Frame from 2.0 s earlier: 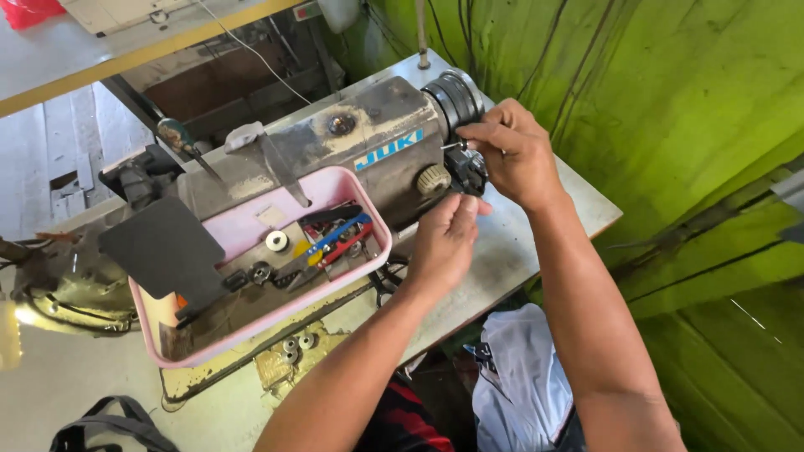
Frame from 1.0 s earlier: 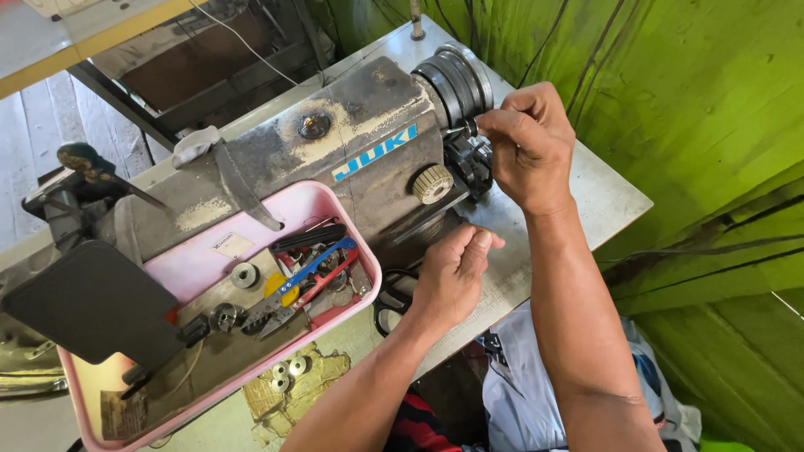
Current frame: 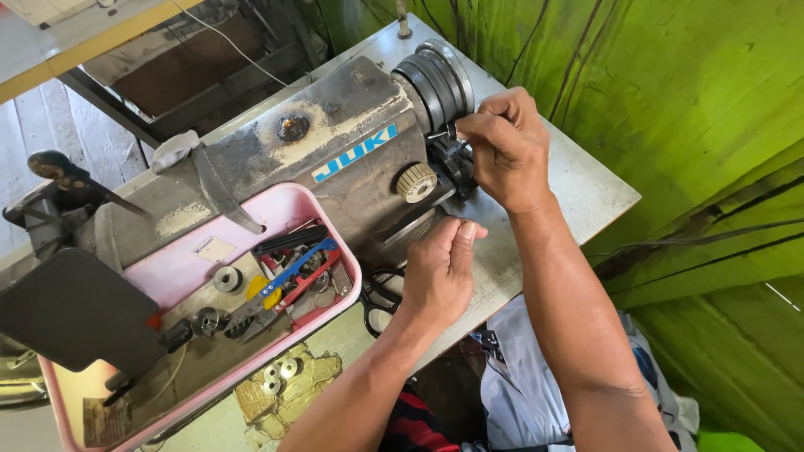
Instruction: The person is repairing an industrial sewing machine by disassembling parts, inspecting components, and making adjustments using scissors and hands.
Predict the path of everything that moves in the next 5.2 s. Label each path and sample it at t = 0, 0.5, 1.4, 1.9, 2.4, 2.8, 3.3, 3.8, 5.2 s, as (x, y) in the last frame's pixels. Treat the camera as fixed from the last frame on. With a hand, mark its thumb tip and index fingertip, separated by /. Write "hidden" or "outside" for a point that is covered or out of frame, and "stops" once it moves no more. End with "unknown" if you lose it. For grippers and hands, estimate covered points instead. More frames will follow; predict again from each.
bobbin with black thread: (452, 131) (452, 133) (457, 126) (457, 126) (455, 131) (452, 131) (452, 133) (452, 134) (477, 164)
left hand: (467, 225)/(484, 232) (463, 231)/(481, 238) (480, 259)/(492, 264) (473, 257)/(480, 264) (472, 249)/(480, 252) (473, 247)/(483, 246) (471, 243)/(484, 241) (465, 242)/(479, 232) (443, 336)/(471, 341)
right hand: (470, 114)/(457, 130) (470, 116)/(457, 133) (482, 108)/(466, 124) (479, 107)/(463, 125) (472, 113)/(459, 131) (470, 114)/(456, 131) (471, 115)/(455, 133) (472, 116)/(455, 135) (495, 159)/(479, 158)

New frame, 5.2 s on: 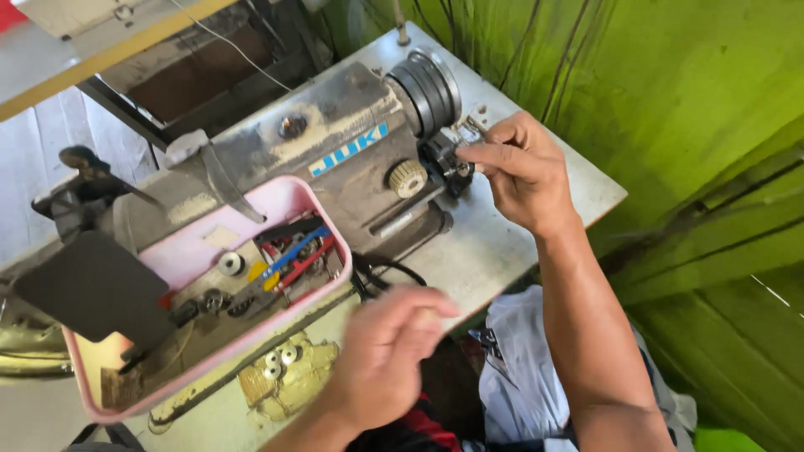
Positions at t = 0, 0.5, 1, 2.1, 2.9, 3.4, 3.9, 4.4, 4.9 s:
bobbin with black thread: (462, 157) (536, 184) (508, 190) (510, 187) (487, 197) (449, 143) (430, 131) (442, 125) (438, 126)
thin metal rod: hidden (516, 186) (490, 193) (494, 193) (471, 205) (434, 147) (418, 135) (430, 125) (425, 125)
left hand: (425, 310)/(452, 316) outside/(370, 381) (444, 231)/(461, 240) (351, 366)/(359, 375) (438, 243)/(455, 257) (469, 243)/(473, 264) (456, 240)/(464, 249) (460, 251)/(465, 259) (457, 260)/(460, 272)
right hand: (479, 153)/(463, 152) (558, 177)/(538, 170) (519, 169)/(502, 169) (531, 177)/(507, 172) (516, 176)/(479, 182) (456, 133)/(445, 129) (436, 123)/(436, 124) (464, 115)/(450, 128) (457, 116)/(446, 130)

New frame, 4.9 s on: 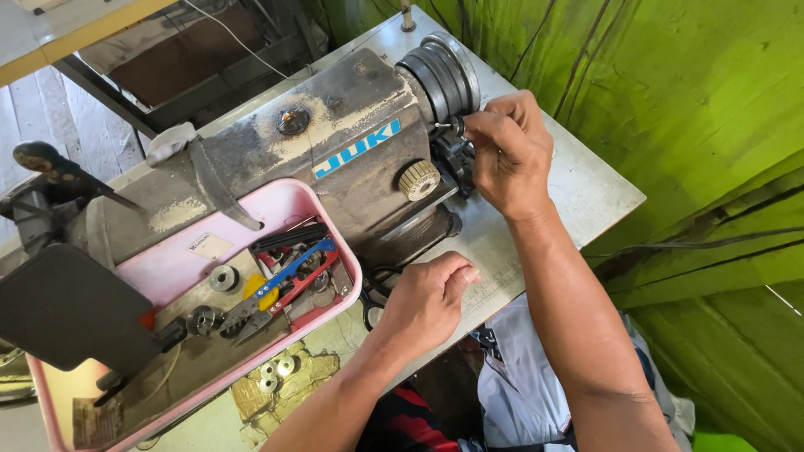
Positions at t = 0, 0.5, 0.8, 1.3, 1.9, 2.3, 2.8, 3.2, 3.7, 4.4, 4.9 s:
left hand: (472, 271)/(475, 282) (461, 287)/(464, 294) (461, 291)/(465, 297) (470, 288)/(471, 301) (481, 293)/(477, 311) (477, 297)/(480, 310) (476, 297)/(484, 316) (473, 290)/(485, 304) (473, 285)/(484, 296) stops

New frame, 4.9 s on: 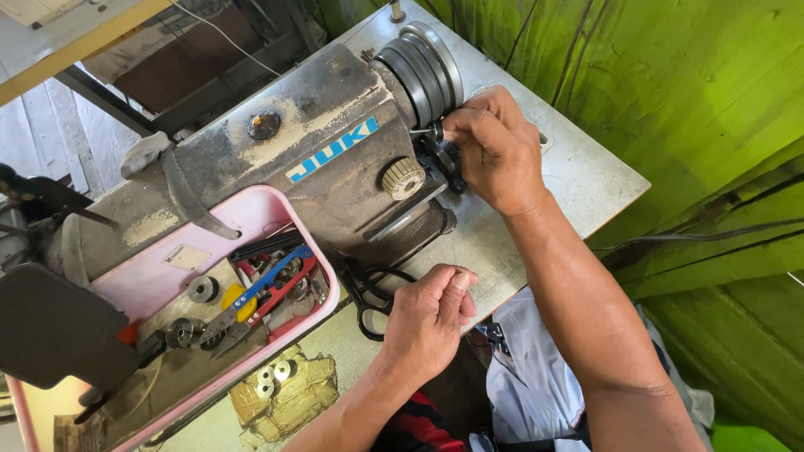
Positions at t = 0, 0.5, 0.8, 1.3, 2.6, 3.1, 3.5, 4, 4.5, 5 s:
large black scissors: (367, 290) (367, 290) (367, 290) (367, 290) (363, 305) (480, 415) outside outside (460, 423) (376, 323)
bobbin with black thread: (437, 131) (439, 129) (437, 128) (436, 128) outside (86, 420) (99, 446) (133, 404) (192, 261) hidden
left hand: (463, 276)/(476, 289) (464, 276)/(475, 289) (464, 279)/(474, 292) (462, 275)/(473, 290) outside (75, 414)/(84, 400) (87, 440)/(92, 427) (118, 403)/(132, 392) (187, 268)/(195, 264) (141, 338)/(170, 332)
right hand: (461, 113)/(447, 126) (464, 113)/(448, 128) (459, 113)/(448, 126) (458, 112)/(447, 126) (381, 323)/(392, 283) outside outside outside outside (404, 345)/(412, 304)

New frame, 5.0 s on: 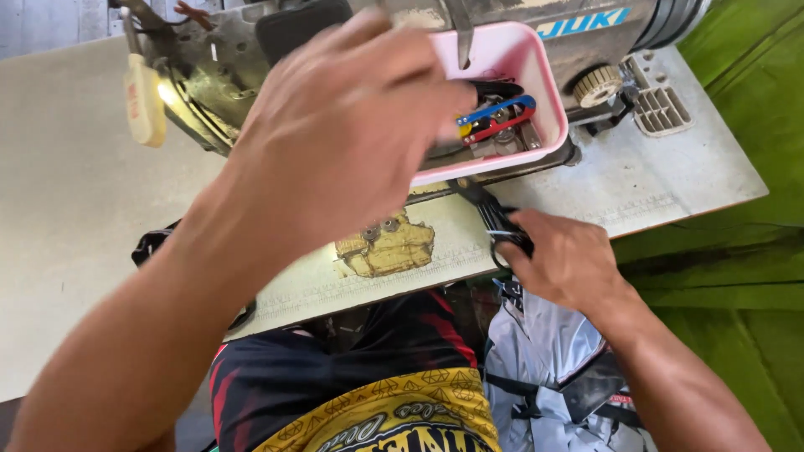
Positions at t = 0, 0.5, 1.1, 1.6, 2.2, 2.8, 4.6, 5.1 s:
large black scissors: (494, 216) (473, 207) (477, 202) (477, 202) (477, 202) (477, 202) hidden outside
left hand: (441, 103)/(473, 106) (396, 237)/(371, 186) (378, 194)/(370, 183) (401, 237)/(398, 222) (445, 96)/(448, 97) (414, 151)/(393, 125) unknown
right hand: (502, 246)/(515, 218) (481, 219)/(491, 194) (428, 235)/(422, 222) (482, 171)/(490, 174) (561, 262)/(546, 249) (614, 111)/(610, 93) unknown

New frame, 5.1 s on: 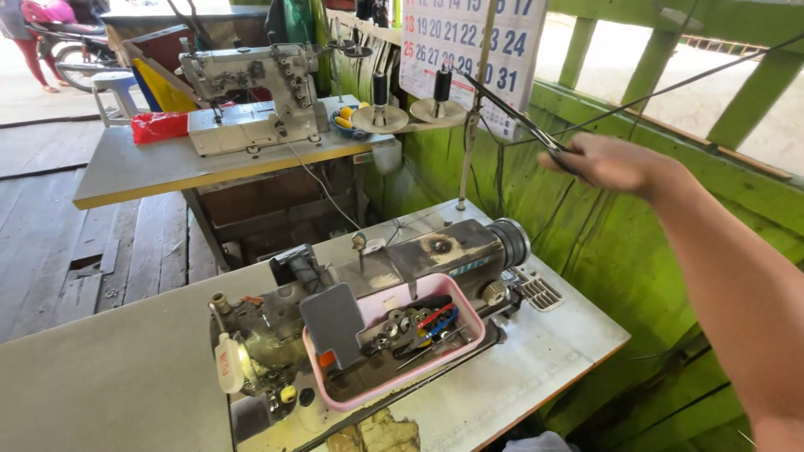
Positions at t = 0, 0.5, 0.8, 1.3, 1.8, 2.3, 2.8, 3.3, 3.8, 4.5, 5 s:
large black scissors: (525, 123) (630, 305) outside (438, 378) (442, 388) stops
bobbin with black thread: hidden hidden hidden hidden hidden hidden hidden (413, 293) (486, 329) outside outside
metal bobbin case: (380, 337) (380, 337) (380, 337) (380, 337) hidden hidden hidden hidden hidden outside outside
right hand: (544, 156)/(569, 173) (667, 361)/(655, 377) outside (441, 393)/(451, 374) (499, 400)/(482, 377) (445, 309)/(428, 299) (433, 314)/(422, 318) (420, 295)/(414, 285) (494, 331)/(477, 328) outside outside

